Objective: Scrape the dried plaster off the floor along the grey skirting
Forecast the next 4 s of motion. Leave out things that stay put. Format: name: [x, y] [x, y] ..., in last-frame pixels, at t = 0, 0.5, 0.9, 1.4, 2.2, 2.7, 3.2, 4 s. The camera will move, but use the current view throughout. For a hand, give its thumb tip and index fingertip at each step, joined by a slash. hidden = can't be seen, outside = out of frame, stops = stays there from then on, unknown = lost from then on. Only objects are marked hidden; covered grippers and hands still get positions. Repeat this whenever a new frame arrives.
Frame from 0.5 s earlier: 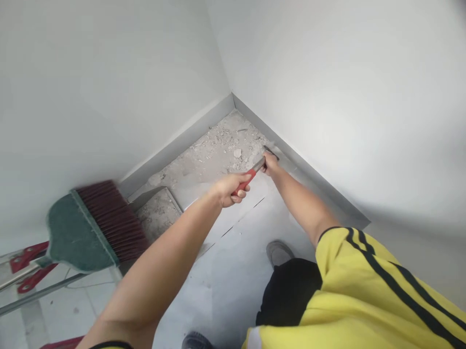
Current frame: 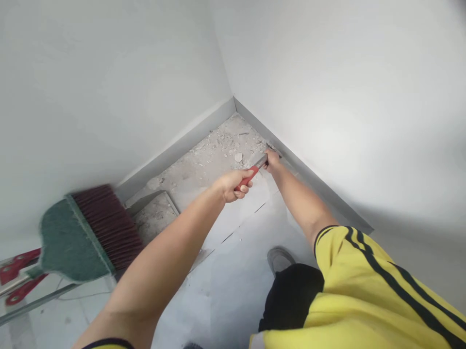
red-handled floor scraper: [257, 167] [251, 161] [245, 160] [249, 154] [222, 170] [224, 163] [217, 162] [224, 135]
left hand: [252, 174]/[254, 173] [242, 168]/[245, 168] [233, 169]/[237, 169] [238, 165]/[241, 168] [218, 169]/[218, 173] [215, 164]/[213, 168] [211, 169]/[207, 167] [215, 142]/[214, 145]
right hand: [264, 153]/[265, 155] [260, 150]/[260, 152] [250, 152]/[252, 153] unknown

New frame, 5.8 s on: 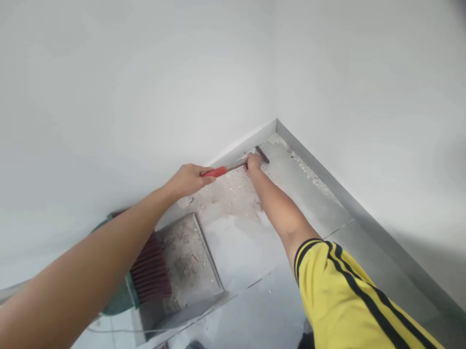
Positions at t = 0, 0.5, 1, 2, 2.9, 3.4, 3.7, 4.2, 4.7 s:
red-handled floor scraper: [229, 168] [234, 161] [223, 179] [261, 181] [255, 167] [256, 186] [264, 201] [271, 211] [322, 249]
left hand: [217, 177]/[218, 171] [223, 170]/[222, 166] [209, 190]/[208, 185] [259, 200]/[256, 189] [250, 182]/[247, 175] [250, 204]/[246, 193] [256, 218]/[255, 207] [270, 242]/[264, 226] [331, 309]/[317, 270]

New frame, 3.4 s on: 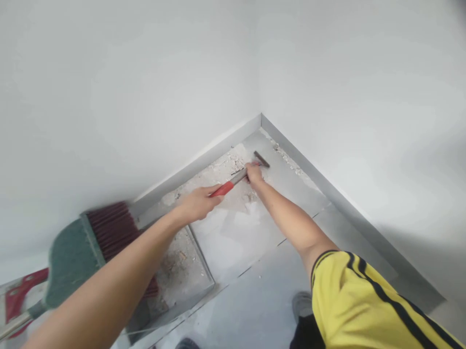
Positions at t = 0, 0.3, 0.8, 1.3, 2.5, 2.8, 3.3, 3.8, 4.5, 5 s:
red-handled floor scraper: [236, 179] [237, 193] [250, 203] [297, 236] [236, 308] [251, 300] [259, 294] [250, 296] [254, 291] [263, 285]
left hand: [224, 197]/[223, 187] [227, 209]/[230, 199] [243, 232]/[241, 217] [296, 292]/[288, 256] outside/[214, 341] outside/[234, 329] outside/[240, 325] outside/[235, 319] outside/[237, 316] outside/[244, 309]

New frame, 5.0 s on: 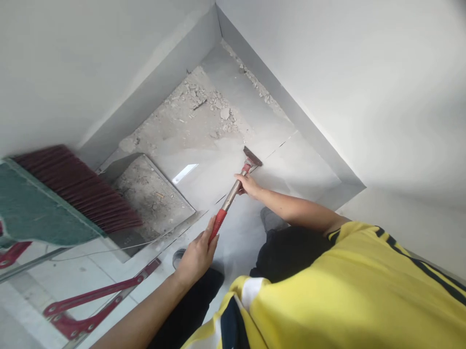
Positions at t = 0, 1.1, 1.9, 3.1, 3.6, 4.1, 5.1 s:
red-handled floor scraper: [229, 201] [241, 184] [259, 166] [219, 218] [198, 232] [179, 247] [179, 251]
left hand: [215, 237]/[212, 217] [232, 219]/[228, 200] [250, 199]/[245, 180] [200, 260]/[200, 236] [180, 277]/[179, 253] [160, 290]/[164, 267] [161, 290]/[165, 268]
right hand: [233, 175]/[236, 181] [246, 162]/[248, 167] [265, 144]/[266, 149] [223, 193]/[228, 199] [204, 207]/[210, 213] [187, 223]/[192, 223] [187, 221]/[193, 222]

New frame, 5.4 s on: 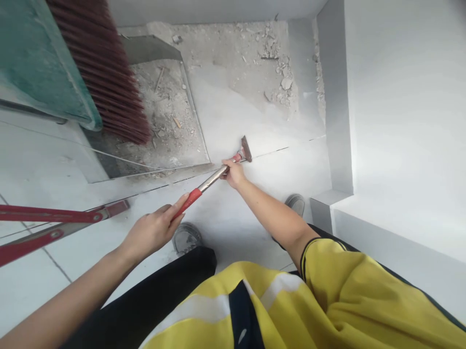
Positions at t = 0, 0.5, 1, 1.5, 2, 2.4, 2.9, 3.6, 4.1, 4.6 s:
red-handled floor scraper: [208, 182] [217, 178] [231, 170] [225, 175] [225, 175] [213, 182] [229, 175] [240, 170] [198, 203] [282, 184]
left hand: [178, 217]/[181, 197] [189, 212]/[191, 191] [207, 202]/[208, 182] [198, 209]/[200, 187] [200, 208]/[204, 186] [190, 215]/[190, 193] [206, 206]/[206, 185] [219, 199]/[220, 179] [183, 240]/[177, 216] [197, 221]/[198, 211]
right hand: [219, 161]/[225, 165] [227, 158]/[233, 161] [241, 152]/[246, 156] [235, 155]/[240, 157] [237, 155]/[242, 155] [226, 159]/[231, 162] [239, 155]/[243, 157] [250, 152]/[255, 154] [211, 172]/[216, 176] [283, 188]/[282, 176]

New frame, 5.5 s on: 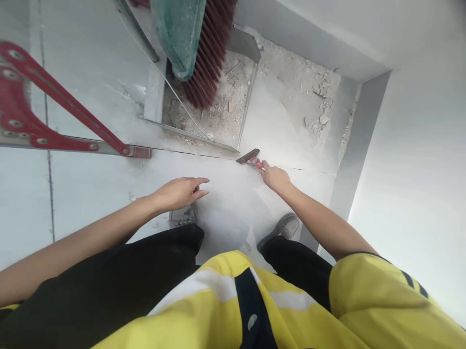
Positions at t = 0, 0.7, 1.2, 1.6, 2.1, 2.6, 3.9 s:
left hand: [206, 191]/[208, 181] [200, 187]/[201, 174] [200, 189]/[201, 176] [203, 188]/[203, 176] stops

